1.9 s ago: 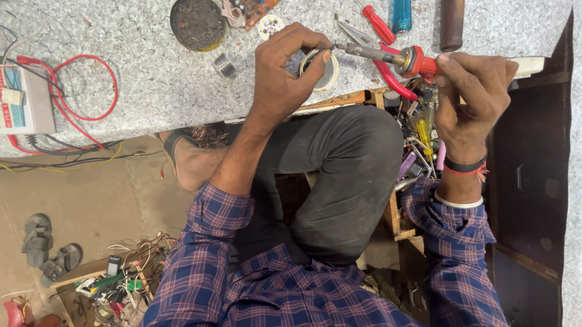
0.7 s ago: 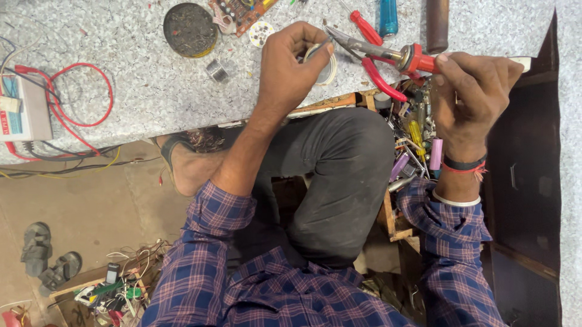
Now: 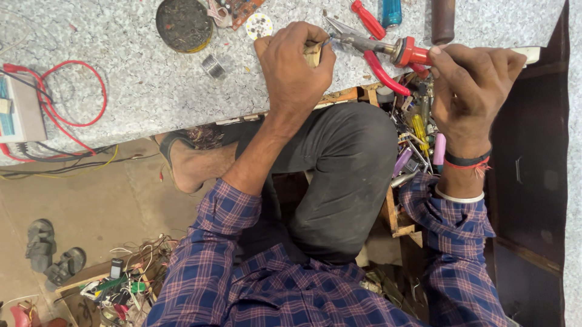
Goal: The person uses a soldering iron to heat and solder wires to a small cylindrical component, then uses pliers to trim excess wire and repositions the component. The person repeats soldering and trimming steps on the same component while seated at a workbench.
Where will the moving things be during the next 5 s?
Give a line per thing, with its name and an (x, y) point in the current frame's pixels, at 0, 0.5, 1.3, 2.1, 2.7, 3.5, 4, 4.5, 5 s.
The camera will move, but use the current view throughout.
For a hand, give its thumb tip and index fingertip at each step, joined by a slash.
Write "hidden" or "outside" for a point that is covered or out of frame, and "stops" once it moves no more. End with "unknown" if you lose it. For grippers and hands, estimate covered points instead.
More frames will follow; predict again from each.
red-handled soldering iron: (409, 53) (421, 49) (406, 56) (405, 53) (404, 53) (405, 52) (523, 9) outside (546, 23)
round white bulb housing with wires: (313, 55) (308, 55) (311, 61) (310, 60) (309, 60) (308, 59) (308, 60) (308, 60) (334, 66)
left hand: (330, 45)/(322, 42) (327, 43)/(319, 41) (325, 47)/(319, 44) (323, 46)/(316, 44) (324, 45)/(317, 44) (323, 44)/(316, 42) (323, 46)/(317, 43) (324, 51)/(320, 42) (338, 66)/(345, 50)
right hand: (437, 65)/(430, 57) (446, 66)/(437, 55) (434, 67)/(425, 57) (435, 68)/(426, 58) (434, 68)/(425, 56) (431, 66)/(424, 57) (516, 51)/(529, 26) outside (363, 60)/(386, 23)

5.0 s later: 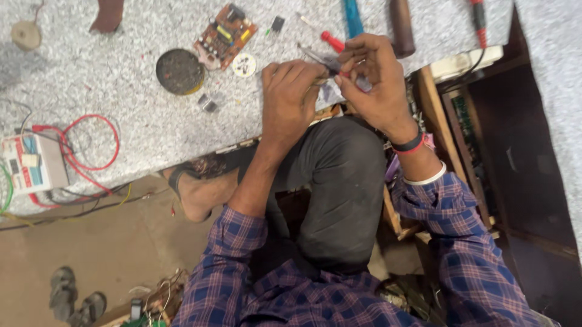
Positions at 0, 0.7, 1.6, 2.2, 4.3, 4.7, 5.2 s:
red-handled soldering iron: (478, 13) (478, 13) (478, 13) (478, 13) (480, 15) (482, 2) (405, 31)
round white bulb housing with wires: (314, 86) (319, 96) (311, 93) (316, 93) (301, 91) (297, 88) (282, 60)
left hand: (318, 86)/(321, 72) (320, 90)/(325, 75) (319, 85)/(317, 76) (324, 85)/(321, 76) (314, 79)/(311, 75) (304, 76)/(301, 71) (280, 41)/(277, 38)
right hand: (339, 78)/(352, 44) (332, 87)/(356, 70) (339, 77)/(355, 51) (337, 83)/(350, 74) (465, 16)/(485, 3) (490, 16)/(491, 8) (408, 44)/(410, 29)

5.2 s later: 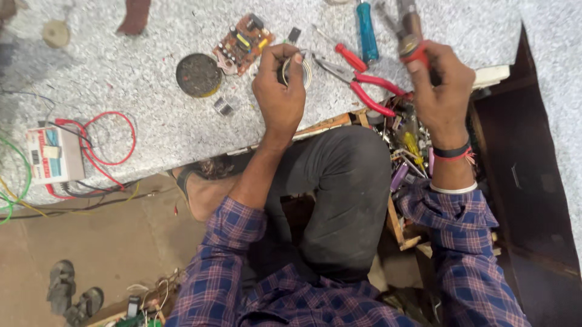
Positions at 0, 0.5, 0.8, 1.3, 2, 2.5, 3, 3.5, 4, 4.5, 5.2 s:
red-handled soldering iron: (414, 53) (372, 78) stops
left hand: (295, 54)/(292, 51) (298, 57)/(292, 53) (301, 58)/(296, 55) (303, 59)/(298, 53) stops
right hand: (416, 63)/(418, 49) (379, 87)/(380, 74) stops

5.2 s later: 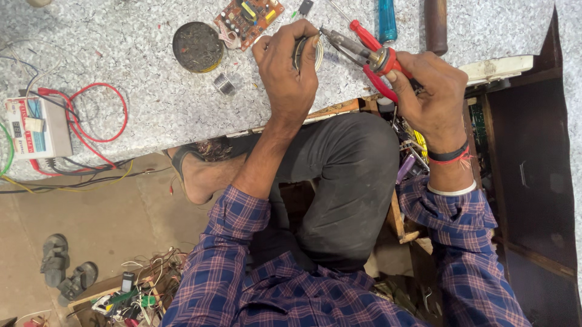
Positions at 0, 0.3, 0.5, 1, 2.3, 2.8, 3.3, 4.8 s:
red-handled soldering iron: (387, 62) (388, 61) (388, 63) (388, 62) (392, 62) (393, 65) (392, 64) (518, 28)
round white bulb housing with wires: (306, 55) (306, 53) (307, 55) (305, 54) (309, 56) (309, 57) (308, 58) (340, 86)
left hand: (315, 39)/(312, 33) (314, 39)/(311, 33) (315, 39)/(312, 32) (314, 38)/(310, 31) (319, 39)/(313, 34) (320, 42)/(313, 36) (318, 42)/(311, 37) (357, 77)/(354, 67)
right hand: (391, 71)/(393, 59) (389, 70)/(393, 60) (389, 70)/(393, 58) (389, 71)/(393, 58) (395, 72)/(398, 58) (396, 74)/(399, 61) (396, 74)/(398, 60) (362, 78)/(397, 49)

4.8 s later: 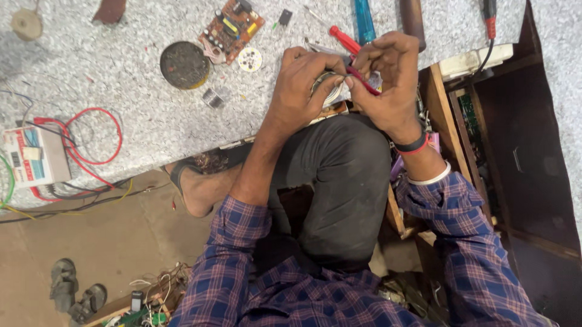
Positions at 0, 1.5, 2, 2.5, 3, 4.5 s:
round white bulb housing with wires: (326, 88) (326, 85) (324, 86) (325, 89) (335, 78) (349, 73)
left hand: (341, 78)/(337, 69) (338, 72)/(334, 65) (337, 74)/(336, 46) (334, 76)/(337, 37) (325, 69)/(318, 22) (204, 71)/(166, 44)
right hand: (347, 79)/(378, 48) (346, 76)/(374, 48) (351, 72)/(377, 46) (347, 77)/(375, 52) (330, 99)/(346, 45) (339, 93)/(355, 52)

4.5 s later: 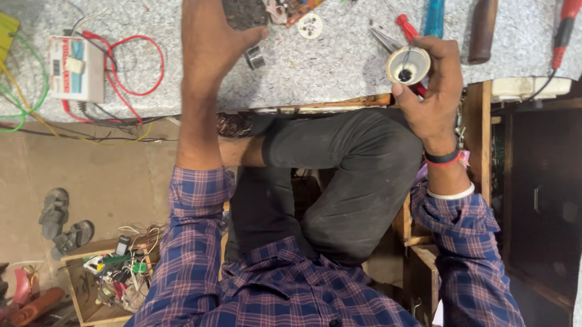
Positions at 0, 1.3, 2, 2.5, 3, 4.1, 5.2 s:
round white bulb housing with wires: (407, 66) (417, 88) (393, 89) (401, 97) (407, 98) (405, 104) (411, 94)
round dark flux tin: (244, 13) (367, 47) stops
left hand: (260, 30)/outside (393, 93)/(395, 81) (395, 82)/(390, 75) (405, 85)/(403, 76) (413, 86)/(403, 83) (411, 81)/(402, 81) (425, 91)/(426, 65)
right hand: (392, 84)/(419, 47) (440, 82)/(416, 65) (397, 87)/(404, 67) (409, 85)/(417, 74) (413, 86)/(420, 77) (408, 91)/(413, 79) (414, 88)/(422, 72)

